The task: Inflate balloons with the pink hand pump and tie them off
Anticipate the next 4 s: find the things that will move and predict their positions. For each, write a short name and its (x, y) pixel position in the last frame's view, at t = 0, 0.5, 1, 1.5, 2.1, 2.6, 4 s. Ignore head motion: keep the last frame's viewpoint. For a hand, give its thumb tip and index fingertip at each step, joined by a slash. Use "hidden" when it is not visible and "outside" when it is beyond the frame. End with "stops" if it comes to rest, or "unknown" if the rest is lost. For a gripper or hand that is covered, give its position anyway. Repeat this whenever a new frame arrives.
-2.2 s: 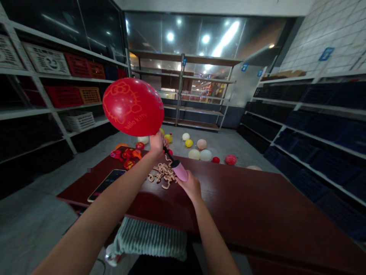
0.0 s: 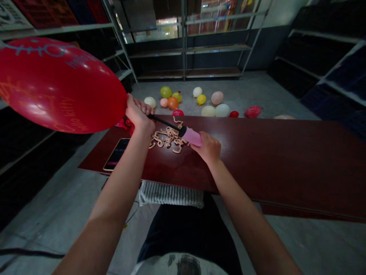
red Hello Kitty balloon: (60, 86) (101, 101) (62, 112) (62, 77) (103, 96) (66, 114) (87, 108)
pink hand pump: (192, 137) (190, 136) (185, 141) (190, 137) (191, 135) (184, 140) (184, 138)
left hand: (130, 95)/(137, 108) (160, 111)/(164, 121) (132, 113)/(135, 122) (120, 83)/(128, 101) (162, 105)/(166, 115) (135, 113)/(137, 122) (149, 114)/(151, 122)

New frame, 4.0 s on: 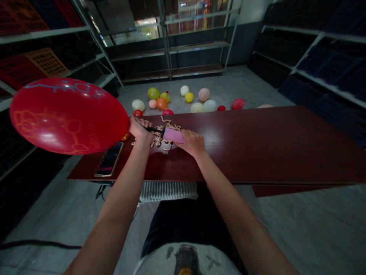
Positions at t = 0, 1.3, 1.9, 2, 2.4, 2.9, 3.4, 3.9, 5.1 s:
red Hello Kitty balloon: (69, 116) (88, 52) (44, 119) (24, 125) (22, 113) (88, 127) (60, 133) (26, 117) (46, 119)
pink hand pump: (173, 135) (181, 128) (172, 138) (171, 139) (176, 136) (176, 136) (172, 139) stops
left hand: (135, 116)/(138, 123) (155, 99)/(159, 110) (116, 116)/(123, 126) (107, 116)/(112, 126) (102, 110)/(111, 122) (142, 117)/(149, 127) (122, 121)/(126, 131) (90, 111)/(99, 123) (113, 116)/(118, 124)

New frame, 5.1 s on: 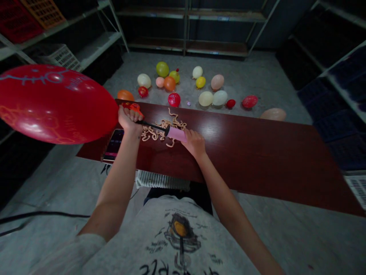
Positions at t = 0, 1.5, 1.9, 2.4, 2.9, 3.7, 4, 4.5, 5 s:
red Hello Kitty balloon: (55, 104) (76, 107) (45, 89) (85, 54) (79, 107) (68, 50) (104, 51) (82, 97) (22, 104)
pink hand pump: (176, 134) (176, 134) (176, 134) (186, 130) (176, 133) (185, 130) (187, 128) (177, 133) (175, 137)
left hand: (121, 105)/(126, 115) (129, 109)/(132, 117) (104, 94)/(111, 108) (156, 92)/(163, 108) (139, 108)/(142, 118) (132, 72)/(142, 94) (162, 90)/(168, 109) (144, 106)/(147, 118) (111, 103)/(115, 115)

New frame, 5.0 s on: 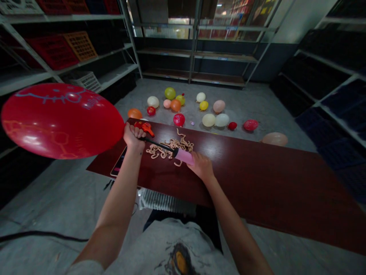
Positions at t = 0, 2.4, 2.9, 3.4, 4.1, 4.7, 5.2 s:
red Hello Kitty balloon: (62, 121) (205, 117) (204, 122) (204, 116) (209, 114) (208, 114) (205, 113)
pink hand pump: (184, 156) (190, 170) stops
left hand: (130, 123)/(132, 133) (188, 148)/(188, 148) (194, 149)/(192, 150) (197, 146)/(195, 149) (191, 137)/(192, 135) (189, 145)/(190, 146) (186, 129)/(183, 129)
right hand: (189, 161)/(191, 153) (194, 150)/(188, 139) (198, 147)/(197, 146) (199, 144)/(196, 143) (202, 136)/(200, 135) (204, 134)/(202, 135) (198, 136)/(197, 135)

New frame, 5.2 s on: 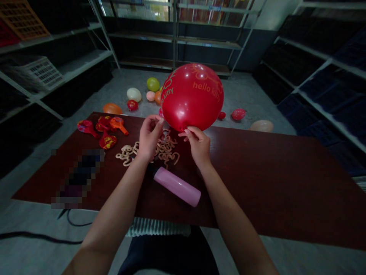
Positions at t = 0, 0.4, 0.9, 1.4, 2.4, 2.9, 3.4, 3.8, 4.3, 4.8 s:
red Hello Kitty balloon: (192, 97) (185, 97) (183, 103) (178, 104) (185, 104) (186, 104) (184, 104) (179, 99) (193, 105) (177, 101)
short beige string tie: (160, 127) (169, 127) (176, 135) (184, 132) (186, 133) (188, 133) (177, 132) (181, 133) (179, 135) (185, 136)
left hand: (166, 121)/(164, 121) (174, 127)/(171, 124) (183, 139)/(185, 123) (182, 136)/(187, 135) (185, 135)/(187, 135) (182, 132)/(182, 130) (174, 125)/(173, 123) (181, 129)/(180, 127) (176, 128)/(175, 125) (181, 132)/(182, 129)
right hand: (185, 130)/(183, 129) (180, 133)/(177, 132) (180, 134)/(179, 132) (180, 135)/(178, 134) (189, 132)/(184, 128) (201, 128)/(195, 132) (177, 140)/(182, 142) (177, 139)/(180, 136) (178, 140)/(178, 147) (189, 134)/(193, 130)

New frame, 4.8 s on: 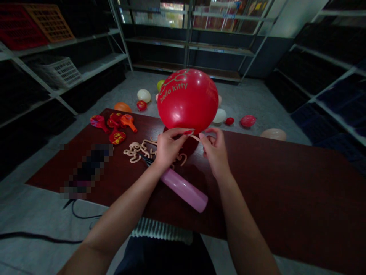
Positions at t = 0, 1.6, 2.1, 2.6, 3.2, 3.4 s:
red Hello Kitty balloon: (188, 101) (200, 103) (178, 111) (199, 100) (197, 104) (199, 106)
short beige string tie: (194, 137) (200, 137) (203, 141) (196, 141) (184, 145) (181, 140)
left hand: (190, 132)/(192, 130) (192, 135)/(195, 133) (197, 149)/(203, 149) (190, 141)/(193, 140) (199, 145)/(192, 147) (196, 140)/(194, 144)
right hand: (198, 135)/(202, 131) (202, 136)/(205, 145) unknown

